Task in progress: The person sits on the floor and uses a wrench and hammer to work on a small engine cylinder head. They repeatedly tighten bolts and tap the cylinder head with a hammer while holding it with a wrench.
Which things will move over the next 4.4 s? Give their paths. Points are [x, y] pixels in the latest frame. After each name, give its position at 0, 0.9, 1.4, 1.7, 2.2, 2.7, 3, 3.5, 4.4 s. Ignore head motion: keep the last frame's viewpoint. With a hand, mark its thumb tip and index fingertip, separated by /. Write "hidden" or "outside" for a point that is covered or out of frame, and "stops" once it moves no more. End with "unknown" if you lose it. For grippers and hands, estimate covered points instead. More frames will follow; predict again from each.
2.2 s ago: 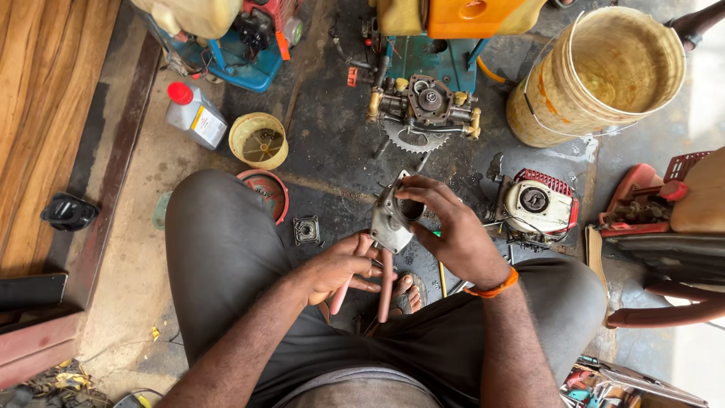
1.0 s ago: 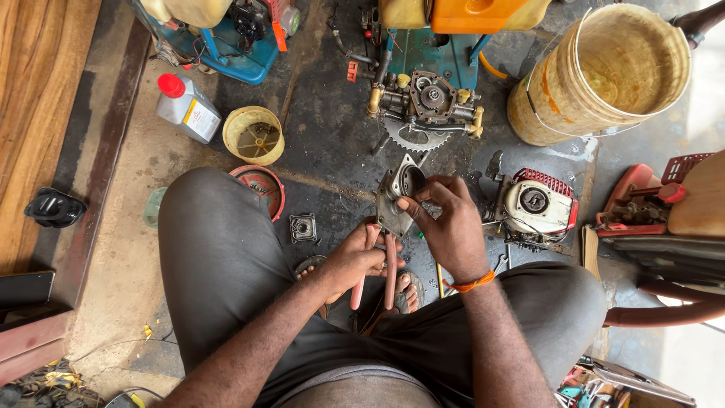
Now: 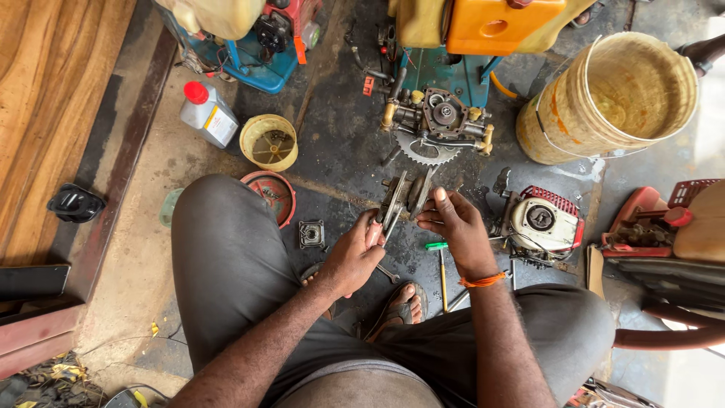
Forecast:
grey metal engine head housing: [408, 195] [400, 210] [390, 202] [374, 182] [359, 181] [354, 185] [347, 186] [342, 187] [349, 188]
pliers with pink handles: [375, 232] [354, 257] [350, 253] [345, 225] [342, 204] [340, 212] [331, 215] stops
two-pronged steel wrench: [391, 223] [391, 223] [391, 223] [391, 223] [397, 202] [408, 182] [420, 170] [415, 175] [426, 153]
left hand: [381, 246]/[383, 216] [371, 253]/[377, 235] [362, 248]/[370, 235] [362, 220]/[362, 215] [347, 195]/[338, 207] [347, 214]/[337, 214] [340, 217]/[329, 216] stops
right hand: [438, 194]/[427, 197] [422, 207]/[408, 214] [412, 200]/[419, 185] [400, 212]/[411, 211] [370, 241]/[389, 248] [390, 233]/[387, 239] [387, 220]/[378, 229] [371, 216]/[365, 228] [398, 205]/[385, 215]

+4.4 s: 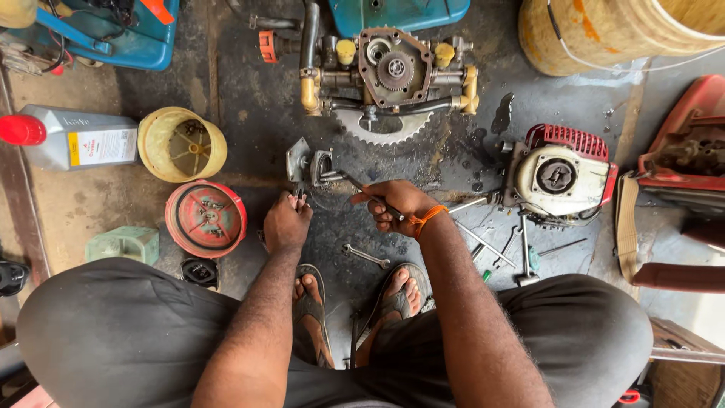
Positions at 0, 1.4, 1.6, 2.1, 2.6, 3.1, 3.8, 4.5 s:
grey metal engine head housing: [308, 164] [311, 165] [308, 163] [298, 163] [298, 161] [287, 160] [302, 162] [312, 164]
two-pronged steel wrench: [360, 188] [344, 180] [340, 180] [335, 173] [329, 164] [329, 180] [338, 192] [345, 185]
right hand: [368, 187]/[354, 203] [384, 194]/[383, 194] [384, 188]/[381, 189] [344, 176]/[347, 177] [355, 186]/[353, 174] [352, 205]/[348, 189] [344, 224]/[355, 212] [367, 209]/[370, 203]

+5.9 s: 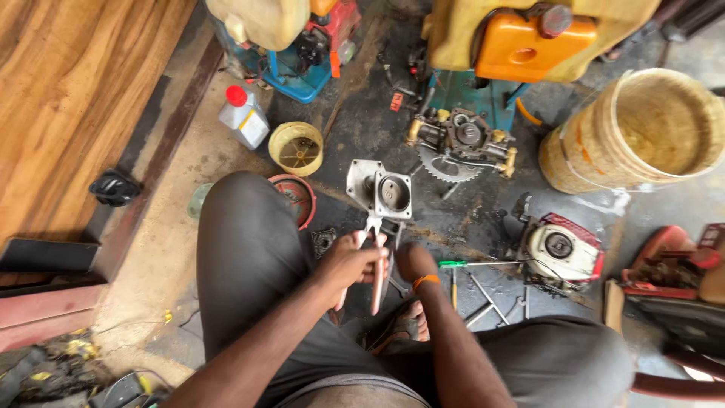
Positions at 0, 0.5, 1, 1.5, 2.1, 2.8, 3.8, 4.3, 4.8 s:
grey metal engine head housing: [381, 189] [402, 239] [399, 261] [402, 261] [407, 263] [401, 213] [369, 212] stops
pliers with pink handles: [366, 258] [377, 316] [375, 328] [376, 327] [377, 329] [371, 270] [346, 248] [348, 245] [353, 235]
two-pronged steel wrench: [395, 243] hidden hidden hidden hidden [395, 241] [404, 239] [394, 231] [395, 227]
left hand: [383, 250]/[382, 247] [388, 305]/[401, 294] [392, 321]/[408, 304] [391, 325]/[406, 319] [386, 330]/[407, 312] [388, 254]/[391, 255] [366, 240]/[360, 240] [362, 239]/[359, 240] [360, 234]/[355, 239]
right hand: [392, 246]/[397, 250] [406, 278]/[426, 226] [424, 296]/[418, 249] [414, 291]/[426, 246] [421, 294]/[431, 244] [426, 236]/[438, 210] [395, 246]/[401, 252] [388, 238]/[390, 243] [389, 222]/[387, 237]

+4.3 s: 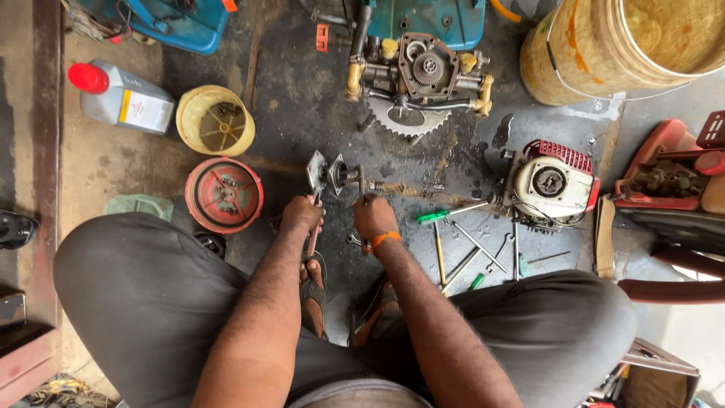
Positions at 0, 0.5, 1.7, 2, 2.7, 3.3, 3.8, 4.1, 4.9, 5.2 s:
grey metal engine head housing: [326, 172] [329, 173] [337, 175] [338, 176] [344, 182] [339, 180] [341, 168] [334, 172] [331, 170] [326, 172]
pliers with pink handles: [314, 218] [316, 206] [323, 198] [325, 198] [327, 200] [327, 197] [327, 194] [322, 200] [322, 208] [319, 216]
two-pronged steel wrench: [361, 188] [361, 186] [364, 198] [366, 204] [369, 211] [372, 203] [368, 199] [367, 197] [362, 191] [369, 195]
left hand: [327, 207]/[325, 208] [323, 203]/[319, 208] [326, 198]/[317, 196] [329, 199]/[319, 198] [333, 200]/[322, 200] [328, 195]/[318, 197] [334, 195]/[323, 194] [332, 203]/[321, 204] [333, 204]/[322, 206] [333, 210]/[322, 212]
right hand: [356, 201]/[360, 204] [353, 184]/[353, 201] [353, 209]/[363, 214] [352, 214]/[351, 232] [358, 220]/[356, 241] [354, 208]/[359, 225] [352, 214]/[362, 225] [357, 212]/[357, 230] [358, 200]/[349, 212] [370, 203]/[360, 208]

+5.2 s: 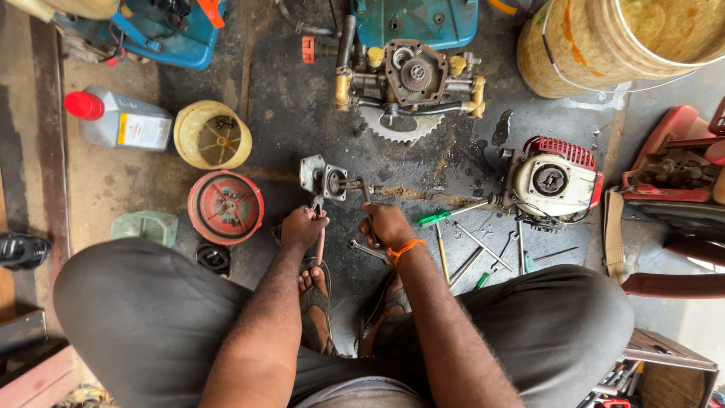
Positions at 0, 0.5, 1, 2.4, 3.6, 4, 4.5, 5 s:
grey metal engine head housing: [323, 178] [311, 162] [336, 165] [321, 193] [329, 188] stops
pliers with pink handles: [317, 223] [315, 215] [336, 240] [313, 217] [314, 215] [316, 216] [316, 213] [319, 209]
two-pronged steel wrench: [366, 199] [380, 194] [368, 223] [373, 200] [365, 205] [363, 203] [366, 204] [371, 201]
left hand: [331, 216]/[320, 218] [330, 202]/[321, 204] [350, 222]/[348, 219] [322, 215]/[311, 214] [327, 212]/[318, 213] [326, 213]/[314, 212] [325, 208]/[315, 208] [323, 205]/[311, 205]
right hand: [367, 208]/[358, 213] [388, 207]/[378, 214] [369, 174]/[377, 158] [348, 232]/[372, 232] [358, 226]/[358, 223] [361, 221]/[361, 229] [366, 233]/[362, 222] [372, 209]/[372, 229]

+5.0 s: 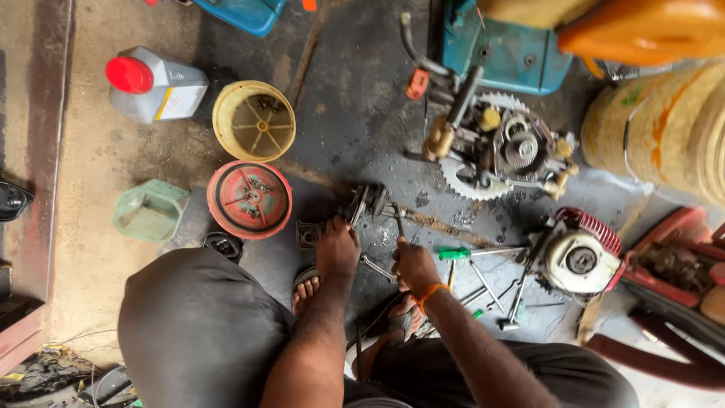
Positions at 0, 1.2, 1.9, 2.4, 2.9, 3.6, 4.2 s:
grey metal engine head housing: [367, 202] [367, 202] [379, 193] [373, 190] [374, 190] [381, 190] [426, 269]
pliers with pink handles: [349, 224] [350, 229] [352, 219] [354, 211] [355, 213] [361, 238] [356, 301]
two-pronged steel wrench: [400, 227] [400, 238] [401, 224] [399, 211] [404, 209] [436, 209] [414, 278]
left hand: [354, 221]/[342, 219] [352, 220]/[344, 219] [368, 194]/[353, 176] [360, 210]/[348, 207] [362, 211]/[350, 207] [382, 229]/[373, 224] [388, 297]/[388, 283]
right hand: [399, 234]/[395, 255] [401, 251]/[391, 271] [398, 231]/[394, 242] [389, 227]/[391, 240] [397, 232]/[406, 238] [416, 218]/[421, 228] [442, 320]/[484, 278]

